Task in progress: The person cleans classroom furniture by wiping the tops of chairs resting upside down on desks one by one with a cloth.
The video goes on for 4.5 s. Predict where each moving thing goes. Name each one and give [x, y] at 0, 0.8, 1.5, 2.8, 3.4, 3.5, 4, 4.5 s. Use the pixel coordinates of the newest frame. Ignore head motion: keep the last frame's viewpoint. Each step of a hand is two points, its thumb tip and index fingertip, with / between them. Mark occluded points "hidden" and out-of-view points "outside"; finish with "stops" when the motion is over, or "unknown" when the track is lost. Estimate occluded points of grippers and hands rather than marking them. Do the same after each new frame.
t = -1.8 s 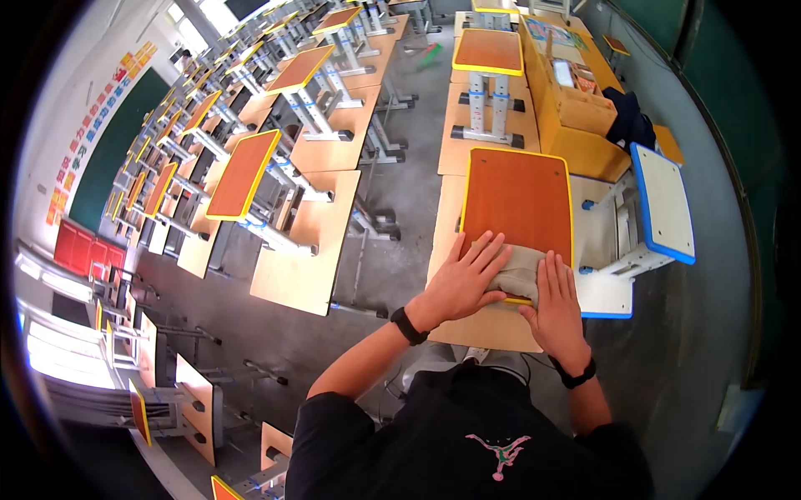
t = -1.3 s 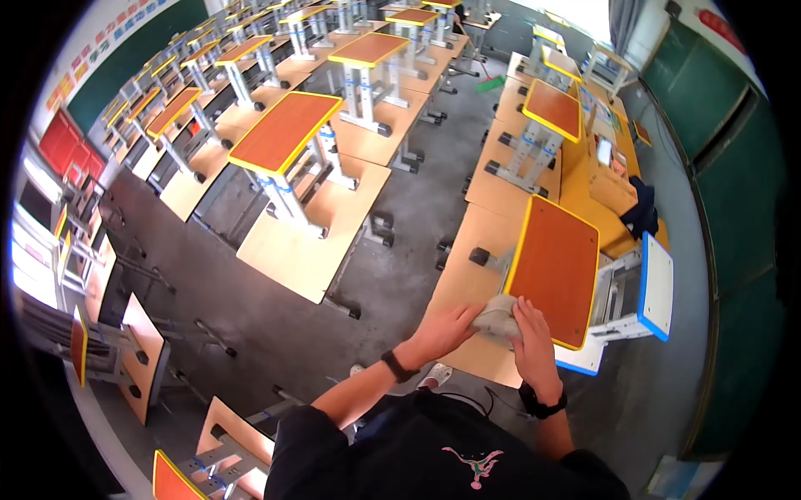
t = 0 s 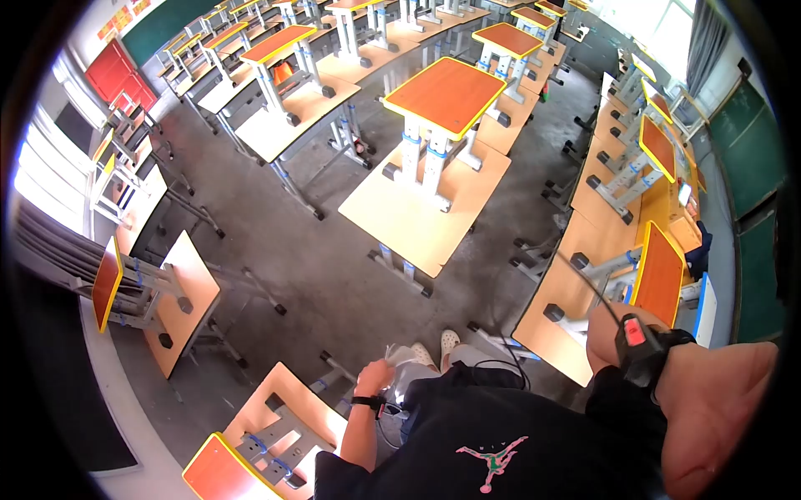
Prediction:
grey cleaning cloth: [400, 359] [410, 323] [416, 315] hidden [410, 328] [410, 326] [413, 327] [447, 290]
left hand: [394, 368]/[385, 370] [404, 334]/[393, 335] [408, 325]/[399, 325] unknown

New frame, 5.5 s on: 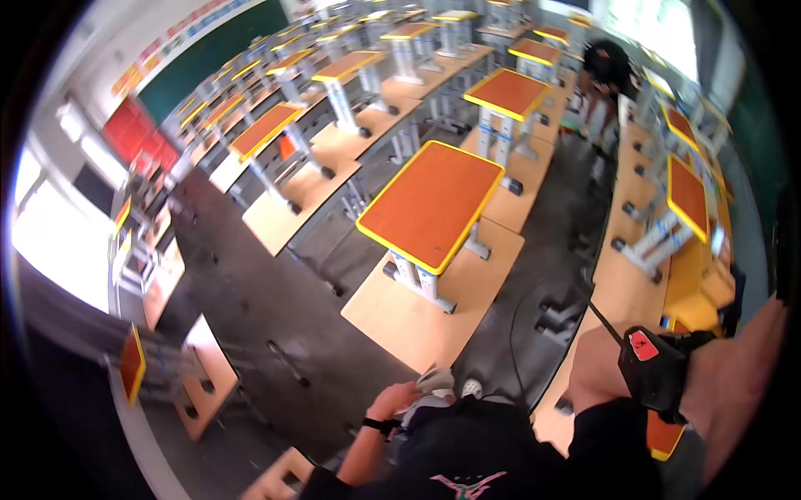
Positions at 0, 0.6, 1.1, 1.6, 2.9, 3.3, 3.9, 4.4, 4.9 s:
grey cleaning cloth: [433, 381] [428, 371] [436, 365] [457, 322] [428, 222] [432, 218] [437, 212] [437, 214] [425, 222]
left hand: [425, 393]/[417, 391] [413, 388]/[404, 386] [419, 379]/[412, 376] [452, 342]/[448, 324] [425, 250]/[418, 241] [429, 251]/[416, 241] [429, 251]/[417, 241] [446, 266]/[398, 270] [443, 259]/[407, 255]

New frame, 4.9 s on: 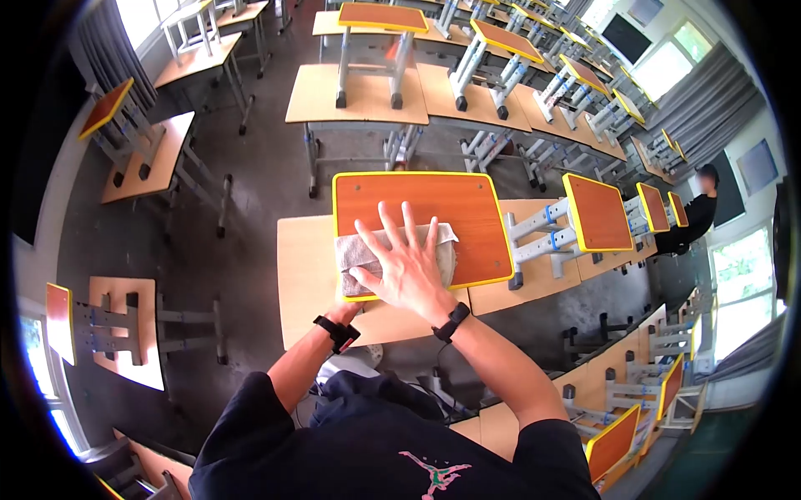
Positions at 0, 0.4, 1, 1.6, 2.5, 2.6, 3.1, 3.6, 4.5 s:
grey cleaning cloth: [396, 259] [389, 236] [380, 200] [426, 200] [467, 268] [467, 270] [467, 271] [468, 269] [382, 183]
left hand: [385, 290]/[365, 252] [393, 293]/[376, 257] [389, 305]/[377, 271] [374, 297]/[358, 266] [359, 273]/[336, 248] [360, 272]/[336, 246] [359, 271]/[338, 246] [358, 277]/[341, 253] unknown

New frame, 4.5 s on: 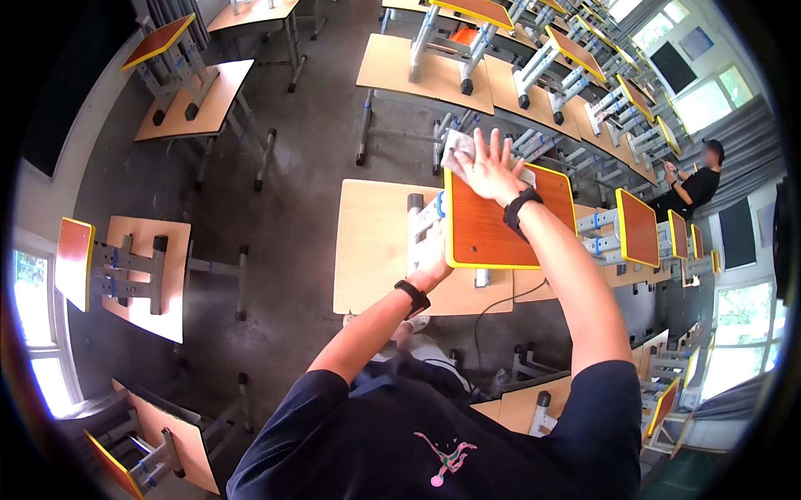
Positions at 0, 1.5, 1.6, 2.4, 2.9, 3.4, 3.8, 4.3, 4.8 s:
grey cleaning cloth: [482, 159] hidden [542, 185] [504, 235] [555, 250] [557, 250] [535, 255] [511, 243] [487, 230]

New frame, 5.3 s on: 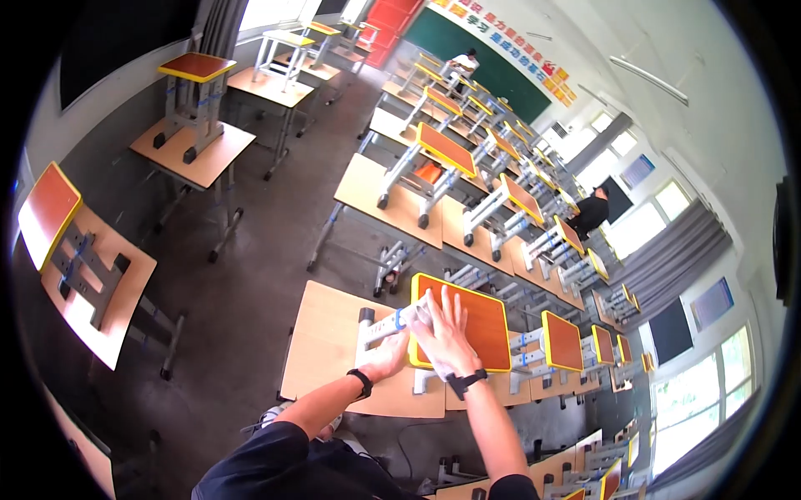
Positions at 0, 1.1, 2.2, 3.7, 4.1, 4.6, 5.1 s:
grey cleaning cloth: [432, 325] [432, 323] [460, 329] [501, 389] [530, 428] [479, 434] [447, 425]
left hand: [408, 352]/[414, 333] [404, 352]/[412, 335] [398, 354]/[409, 341] [375, 336]/[368, 325] [372, 335]/[365, 323] [378, 343]/[376, 334] [396, 371]/[383, 351]
right hand: [415, 328]/[431, 296] [422, 293]/[435, 276] [451, 311]/[465, 295] [509, 387]/[501, 380] [535, 424]/[531, 410] [489, 427]/[479, 416] [425, 426]/[427, 415]

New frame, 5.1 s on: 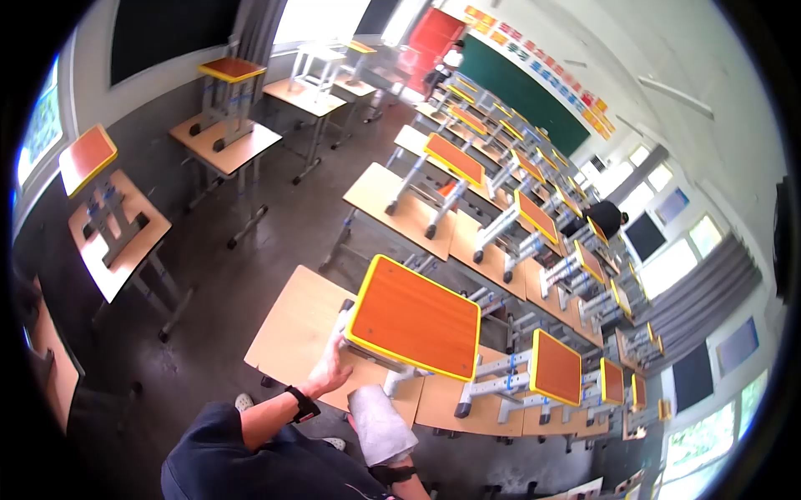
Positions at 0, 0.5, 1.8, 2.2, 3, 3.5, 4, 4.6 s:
grey cleaning cloth: [380, 422] [263, 370] [231, 365] [345, 396] [463, 440] [479, 389] [493, 336] [555, 363]
left hand: [348, 359]/[339, 335] [245, 342]/[248, 344] [196, 327]/[235, 341] [322, 398]/[338, 390] [466, 420]/[475, 428] [470, 377]/[483, 382] [493, 350]/[494, 343] [532, 385]/[554, 376]
right hand: [354, 416]/[361, 406] [229, 363]/[235, 348] [252, 355]/[250, 337] [367, 415]/[358, 395] [473, 460]/[470, 453] [490, 448]/[484, 444] [489, 425]/[481, 424] [525, 420]/[515, 423]

